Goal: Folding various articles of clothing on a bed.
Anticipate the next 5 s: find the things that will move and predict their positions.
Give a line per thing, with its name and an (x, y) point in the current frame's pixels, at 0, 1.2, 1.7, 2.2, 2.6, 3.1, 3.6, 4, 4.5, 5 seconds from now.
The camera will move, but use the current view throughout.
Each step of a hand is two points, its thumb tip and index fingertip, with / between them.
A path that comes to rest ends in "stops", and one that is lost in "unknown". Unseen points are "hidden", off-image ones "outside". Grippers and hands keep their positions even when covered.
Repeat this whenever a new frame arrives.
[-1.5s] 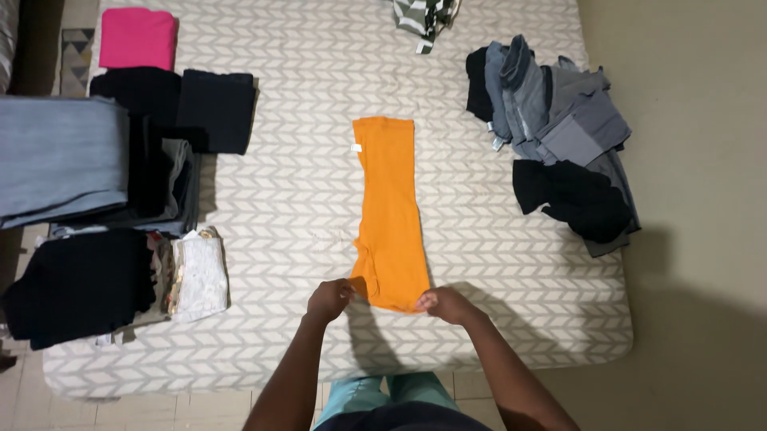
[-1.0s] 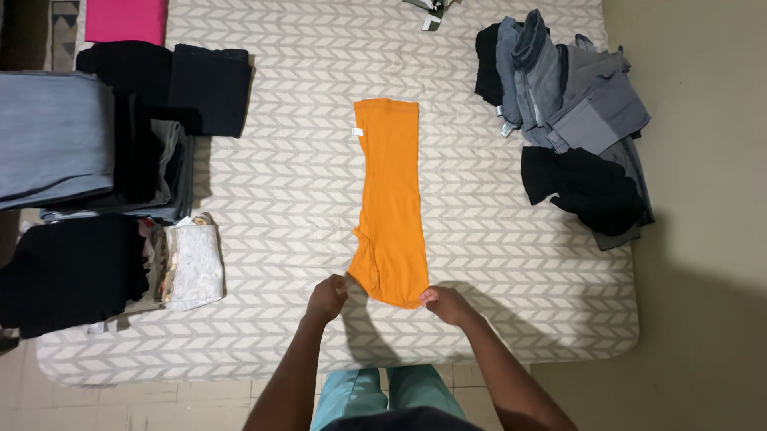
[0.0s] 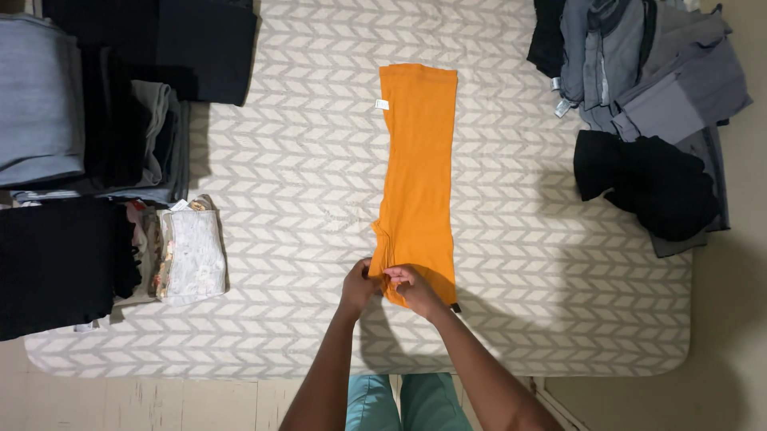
orange shirt: (418, 188) (421, 187) (422, 190) (419, 191) (419, 190) (422, 190) (420, 187) (420, 161) (415, 148) (416, 153)
left hand: (380, 278)/(380, 264) (385, 231)/(370, 215) (377, 272)/(394, 260) (392, 277)/(402, 266) (391, 254)/(401, 244) (390, 249)/(398, 230) (395, 264)/(410, 240) (400, 225)/(392, 220) (392, 193)/(387, 208) (400, 198)/(382, 194)
right hand: (397, 287)/(387, 272) (386, 282)/(395, 283) (403, 276)/(406, 285) (418, 280)/(416, 286) (412, 287)/(416, 291) (446, 277)/(450, 282) (445, 286)/(455, 291) (465, 226)/(451, 233) (451, 213)/(449, 210) (439, 199)/(439, 201)

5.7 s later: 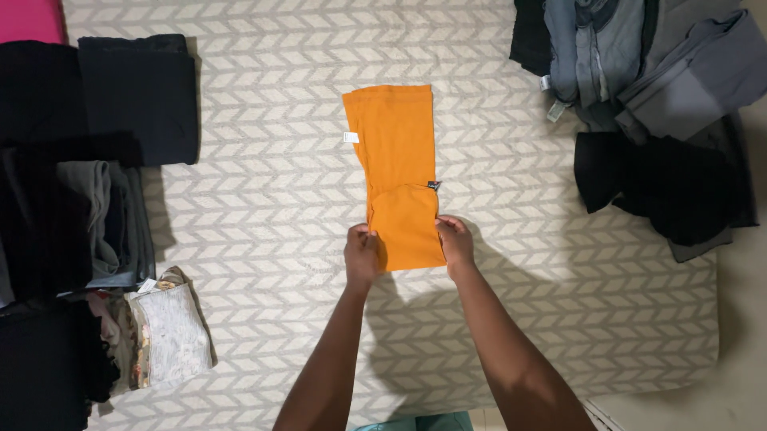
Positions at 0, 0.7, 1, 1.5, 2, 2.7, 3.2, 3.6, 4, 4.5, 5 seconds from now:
orange shirt: (399, 178) (403, 178) (403, 181) (405, 177) (399, 173) (399, 173) (399, 182) (399, 200) (405, 224) stops
left hand: (374, 230)/(370, 229) (397, 237)/(397, 210) (379, 238)/(379, 210) (384, 232)/(371, 224) (374, 220)/(372, 216) (394, 233)/(397, 201) (367, 250)/(388, 227) (376, 261)/(392, 241) (379, 239)/(383, 233) (382, 235)/(369, 230) (364, 195)/(357, 195)
right hand: (438, 220)/(437, 217) (414, 237)/(411, 212) (406, 248)/(428, 215) (413, 200)/(406, 180) (416, 199)/(409, 182) (405, 241)/(411, 213) (413, 277)/(427, 221) (450, 263)/(441, 249) (430, 200)/(429, 193) (435, 200)/(437, 191) (425, 174)/(424, 175)

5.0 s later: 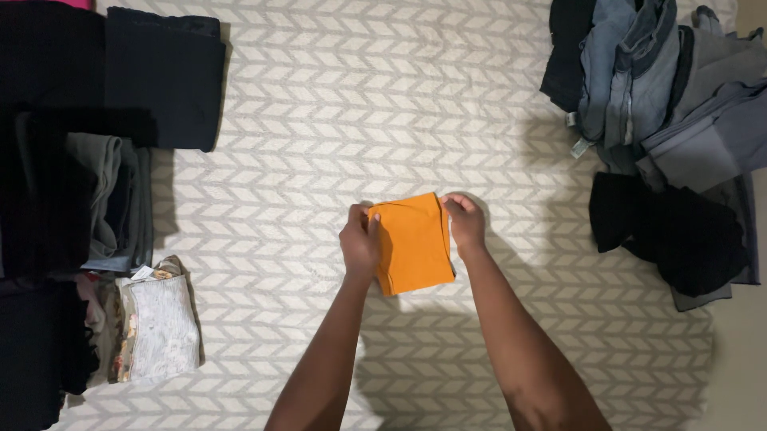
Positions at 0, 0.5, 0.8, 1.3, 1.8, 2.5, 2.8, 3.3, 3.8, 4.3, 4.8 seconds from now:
orange shirt: (412, 243) (415, 245) (413, 245) (412, 245) (408, 250) (281, 346) (234, 387) (197, 336) (178, 312) (207, 309) (197, 316)
left hand: (381, 214)/(372, 212) (381, 214)/(373, 213) (375, 215)/(375, 215) (377, 217)/(370, 216) (383, 226)/(362, 223) (218, 361)/(238, 329) (152, 410)/(177, 384) (184, 390)/(148, 367) (168, 356)/(143, 362) (196, 359)/(171, 351) (167, 356)/(171, 349)
right hand: (442, 199)/(440, 199) (431, 199)/(440, 203) (439, 201)/(444, 204) (392, 278)/(401, 246) (428, 259)/(438, 252) (316, 365)/(304, 336) (266, 400)/(260, 369) (223, 293)/(213, 271) (173, 290)/(189, 276) (222, 295)/(231, 286) (185, 355)/(200, 339)

